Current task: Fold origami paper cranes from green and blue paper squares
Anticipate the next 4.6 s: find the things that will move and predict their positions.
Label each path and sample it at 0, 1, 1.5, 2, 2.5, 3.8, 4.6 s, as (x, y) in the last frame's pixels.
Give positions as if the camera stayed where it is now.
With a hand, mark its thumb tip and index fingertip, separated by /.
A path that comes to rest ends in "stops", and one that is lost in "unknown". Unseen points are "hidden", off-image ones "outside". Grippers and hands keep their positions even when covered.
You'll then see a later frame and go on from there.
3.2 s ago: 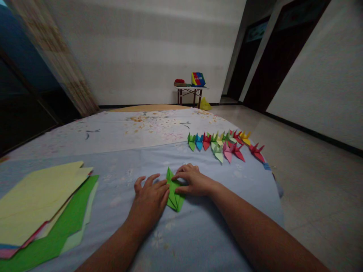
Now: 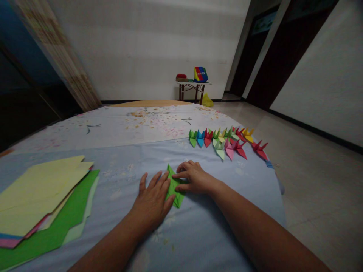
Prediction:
right hand: (176, 191)/(172, 178) (176, 189)/(171, 177) (173, 185)/(168, 172) (170, 173)/(166, 170) (171, 163)/(167, 161) (167, 165)/(169, 164) (168, 166)/(171, 165)

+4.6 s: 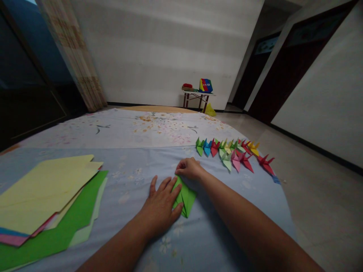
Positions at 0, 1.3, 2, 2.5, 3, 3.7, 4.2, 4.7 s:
right hand: (176, 172)/(178, 171) (187, 206)/(183, 195) (184, 187)/(181, 182) (184, 186)/(181, 184) (183, 186)/(178, 180) (183, 186)/(177, 180) (182, 178)/(178, 172) (184, 184)/(179, 177)

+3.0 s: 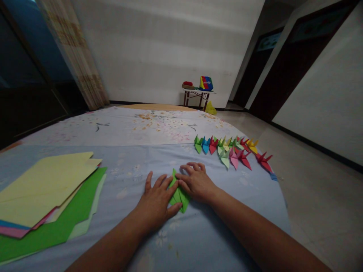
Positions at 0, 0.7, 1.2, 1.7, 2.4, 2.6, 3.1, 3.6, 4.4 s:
partly folded green origami paper: (179, 192) (179, 193) (180, 192) (180, 192) (180, 192) (179, 192) (175, 191) (176, 191) (178, 169)
left hand: (182, 203)/(181, 184) (182, 204)/(181, 185) (181, 204)/(181, 183) (181, 205)/(181, 183) (184, 222)/(179, 179) (178, 225)/(178, 179) (175, 221)/(176, 174) (175, 222)/(175, 175) (171, 175)/(166, 168)
right hand: (180, 183)/(175, 177) (180, 183)/(175, 177) (180, 175)/(176, 170) (181, 181)/(177, 174) (181, 204)/(179, 175) (181, 200)/(175, 177) (182, 208)/(173, 202) (188, 208)/(182, 206) (184, 170)/(183, 164)

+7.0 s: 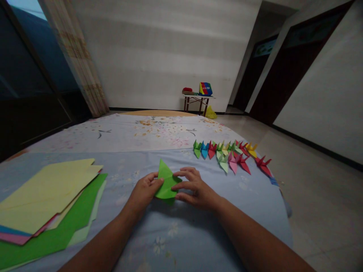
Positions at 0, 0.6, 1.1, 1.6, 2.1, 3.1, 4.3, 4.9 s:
partly folded green origami paper: (167, 182) (168, 181) (171, 194) stops
left hand: (168, 180)/(168, 175) (168, 179)/(168, 174) (171, 188)/(170, 178) (168, 197)/(172, 192) (169, 217)/(173, 192) (168, 218)/(175, 194) (172, 213)/(174, 195) (172, 212)/(175, 194)
right hand: (176, 199)/(173, 191) (183, 192)/(174, 181) (183, 193)/(175, 191) (185, 197)/(178, 194) (177, 194)/(178, 192) (175, 193)/(178, 194) (175, 193)/(178, 193) (175, 193)/(179, 189)

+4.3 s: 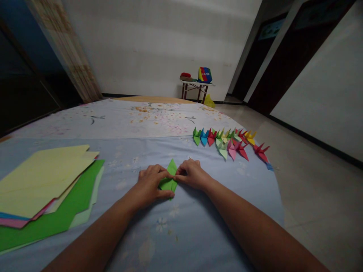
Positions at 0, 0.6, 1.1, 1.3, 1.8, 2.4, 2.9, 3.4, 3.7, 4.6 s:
left hand: (172, 196)/(174, 180) (172, 195)/(174, 179) (172, 196)/(173, 179) (172, 196)/(173, 179) (171, 196)/(172, 178) (165, 187)/(166, 175) (162, 195)/(167, 182) (163, 195)/(166, 183) (168, 191)/(167, 182) (164, 179)/(168, 178)
right hand: (175, 178)/(178, 178) (175, 178)/(178, 175) (177, 171)/(181, 170) (172, 187)/(179, 171) (178, 172)/(183, 167) (175, 185)/(177, 177) (174, 194)/(176, 176) (175, 201)/(176, 176) (176, 185)/(176, 181) (177, 192)/(175, 187)

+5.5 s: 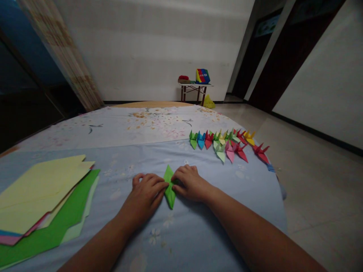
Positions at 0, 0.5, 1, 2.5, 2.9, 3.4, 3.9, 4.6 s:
left hand: (164, 192)/(170, 188) (163, 196)/(170, 189) (167, 197)/(169, 190) (170, 200)/(169, 190) (167, 196)/(169, 189) (171, 202)/(169, 190) (172, 213)/(170, 190) (173, 243)/(169, 197)
right hand: (174, 189)/(172, 182) (174, 189)/(173, 182) (173, 190)/(173, 182) (174, 189)/(173, 182) (174, 189)/(173, 182) (174, 189)/(173, 182) (170, 192)/(173, 182) (168, 205)/(171, 183)

